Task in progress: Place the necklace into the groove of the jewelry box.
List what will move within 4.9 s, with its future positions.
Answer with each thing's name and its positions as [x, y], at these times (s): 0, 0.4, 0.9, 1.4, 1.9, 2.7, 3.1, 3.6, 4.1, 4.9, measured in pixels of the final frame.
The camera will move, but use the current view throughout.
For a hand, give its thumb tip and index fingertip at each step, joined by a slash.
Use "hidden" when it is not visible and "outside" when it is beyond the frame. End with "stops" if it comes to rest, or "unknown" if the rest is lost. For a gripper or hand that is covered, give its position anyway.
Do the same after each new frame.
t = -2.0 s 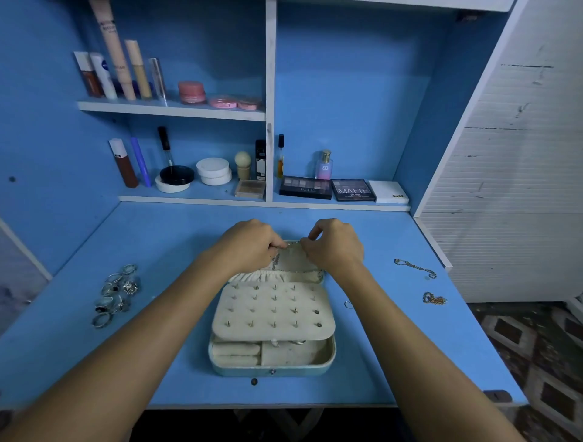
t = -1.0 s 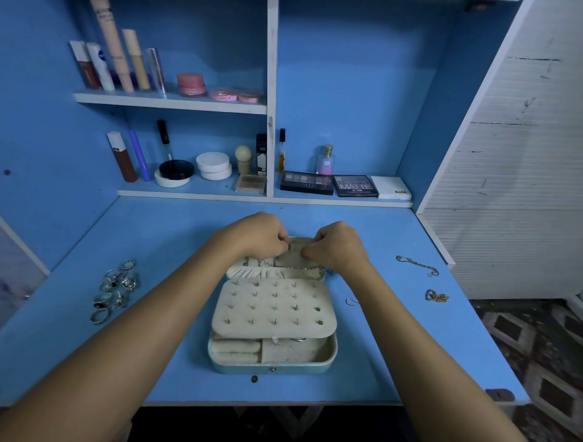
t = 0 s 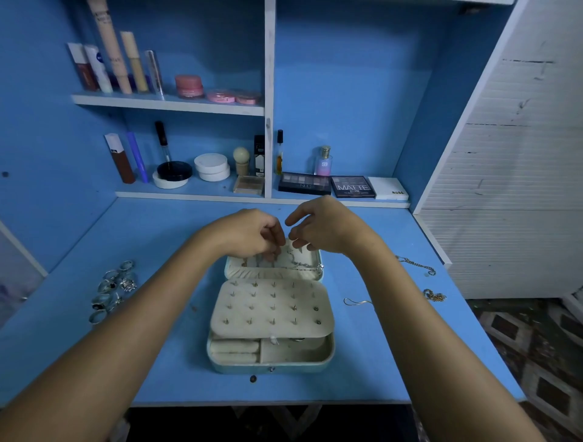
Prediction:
silver chain necklace: [303, 263] [296, 260] [292, 259] [293, 260] [305, 261] [296, 262] [290, 258] [290, 263] hidden hidden
left hand: [273, 247]/[283, 245] [279, 258]/[288, 251] [279, 255]/[290, 247] [278, 250]/[289, 241] [295, 264]/[302, 261] [284, 252]/[296, 252] [277, 240]/[290, 242] [278, 254]/[293, 261] [286, 261]/[290, 270] [300, 270]/[293, 276]
right hand: [294, 232]/[287, 227] [317, 257]/[304, 251] [317, 251]/[295, 252] [301, 245]/[294, 241] [314, 251]/[304, 254] [315, 258]/[311, 251] [300, 250]/[302, 249] [310, 270]/[304, 272] [315, 266]/[307, 269] [310, 267]/[308, 268]

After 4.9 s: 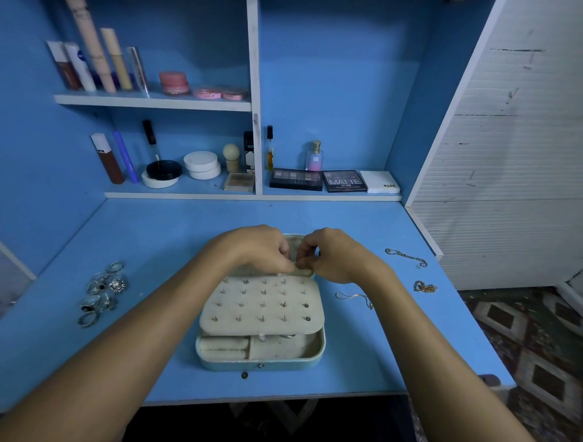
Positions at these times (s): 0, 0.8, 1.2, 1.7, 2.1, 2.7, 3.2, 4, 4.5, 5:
thin pendant necklace: [356, 297] [356, 297] [356, 297] [356, 297] [356, 297] [360, 300] [358, 300] [354, 277] [346, 278] [341, 247]
left hand: [291, 265]/[284, 272] [292, 267]/[287, 272] [282, 265]/[286, 266] [292, 258]/[295, 259] [336, 269]/[337, 269] [344, 297]/[339, 290] [343, 293]/[341, 293] [340, 259]/[348, 258] [329, 249]/[337, 247] [303, 245]/[320, 248]
right hand: [301, 262]/[299, 264] [320, 236]/[306, 238] [300, 264]/[296, 267] [312, 252]/[310, 254] [355, 256]/[354, 260] [356, 297]/[359, 295] [357, 294]/[358, 295] [349, 274]/[349, 278] [353, 266]/[354, 270] [360, 233]/[348, 232]

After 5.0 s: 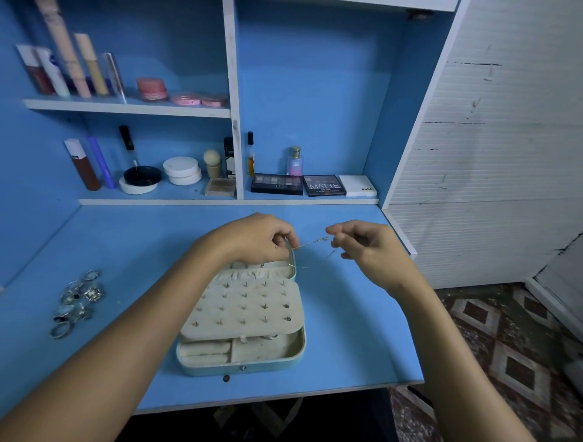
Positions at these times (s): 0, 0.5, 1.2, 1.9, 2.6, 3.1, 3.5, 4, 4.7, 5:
thin pendant necklace: [314, 246] [306, 244] [294, 246] [279, 244] [278, 249] [281, 253] [282, 250] [281, 254] [277, 257] [276, 256]
left hand: [283, 248]/[299, 250] [305, 253]/[302, 217] [272, 233]/[279, 232] [259, 239]/[273, 235] [249, 246]/[257, 255] [257, 249]/[277, 251] [281, 250]/[281, 237] [275, 255]/[281, 246] [269, 256]/[279, 246] [266, 254]/[278, 246]
right hand: [337, 235]/[326, 234] [306, 230]/[309, 225] [302, 231]/[297, 229] [289, 233]/[298, 241] [289, 243]/[296, 241] [292, 249]/[298, 242] [291, 238]/[287, 225] [293, 238]/[281, 237] [289, 246]/[279, 240] [281, 244]/[279, 242]

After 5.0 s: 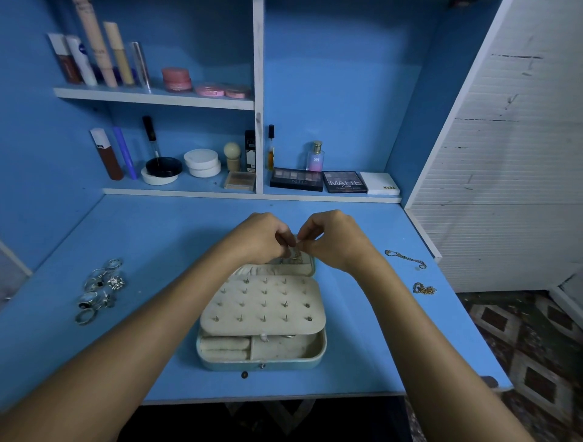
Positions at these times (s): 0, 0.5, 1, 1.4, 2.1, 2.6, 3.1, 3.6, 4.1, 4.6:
left hand: [286, 250]/[297, 242] [279, 250]/[296, 258] [291, 254]/[296, 263] [288, 246]/[301, 250] [289, 254]/[296, 261] [290, 253]/[297, 258] [295, 255]/[300, 263] [301, 265]/[293, 266] [297, 262]/[300, 262] [300, 257]/[305, 259]
right hand: [302, 242]/[300, 239] [315, 262]/[302, 266] [313, 257]/[309, 264] [313, 264]/[303, 266] [312, 262]/[306, 266] [313, 261]/[307, 266] [313, 262]/[307, 266] [315, 264]/[306, 264] [315, 263]/[306, 266] [313, 258]/[312, 262]

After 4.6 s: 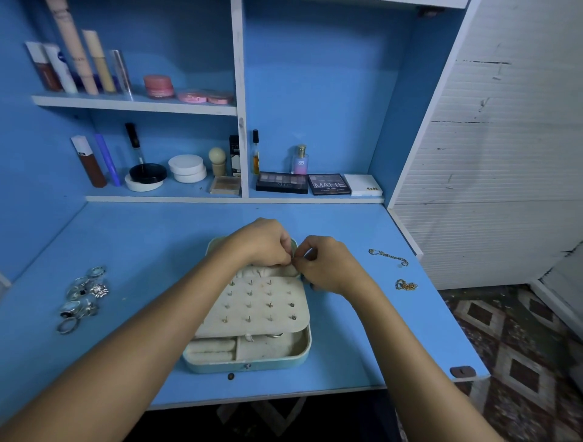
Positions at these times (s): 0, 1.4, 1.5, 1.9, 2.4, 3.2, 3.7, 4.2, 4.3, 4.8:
gold chain necklace: [405, 285] [410, 285] [411, 286] [409, 288] [415, 287] [410, 283] [388, 268] [349, 259] [335, 257] [311, 248]
left hand: [285, 258]/[291, 260] [400, 282]/[404, 279] [398, 282]/[402, 283] [392, 274]/[390, 279] [404, 286]/[408, 282] [411, 276]/[412, 274] [386, 248]/[384, 250] [354, 231]/[353, 235] [346, 228]/[346, 232] [313, 220]/[313, 226]
right hand: [298, 259]/[297, 263] [414, 284]/[406, 281] [414, 286]/[408, 285] [422, 289]/[413, 288] [426, 281]/[424, 273] [423, 266]/[427, 268] [408, 246]/[398, 248] [353, 243]/[351, 235] [344, 238]/[343, 233] [329, 222]/[328, 227]

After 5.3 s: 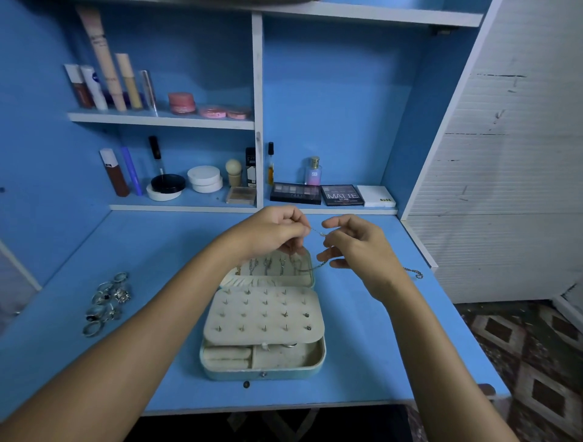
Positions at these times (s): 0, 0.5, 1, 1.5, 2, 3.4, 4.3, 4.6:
gold chain necklace: [312, 259] [296, 258] [297, 259] [296, 259] [298, 263] [303, 263] [293, 267] [297, 270]
left hand: [304, 230]/[307, 234] [297, 238]/[297, 240] [283, 249]/[292, 251] [269, 250]/[281, 259] [277, 255]/[287, 262] [299, 271]/[301, 267] [289, 273]/[292, 273] [285, 266]/[293, 266]
right hand: [331, 238]/[323, 229] [315, 236]/[313, 242] [306, 247]/[309, 251] [308, 252]/[310, 252] [316, 269]/[311, 259] [320, 258]/[307, 261] [318, 264]/[294, 276] [314, 266]/[300, 271]

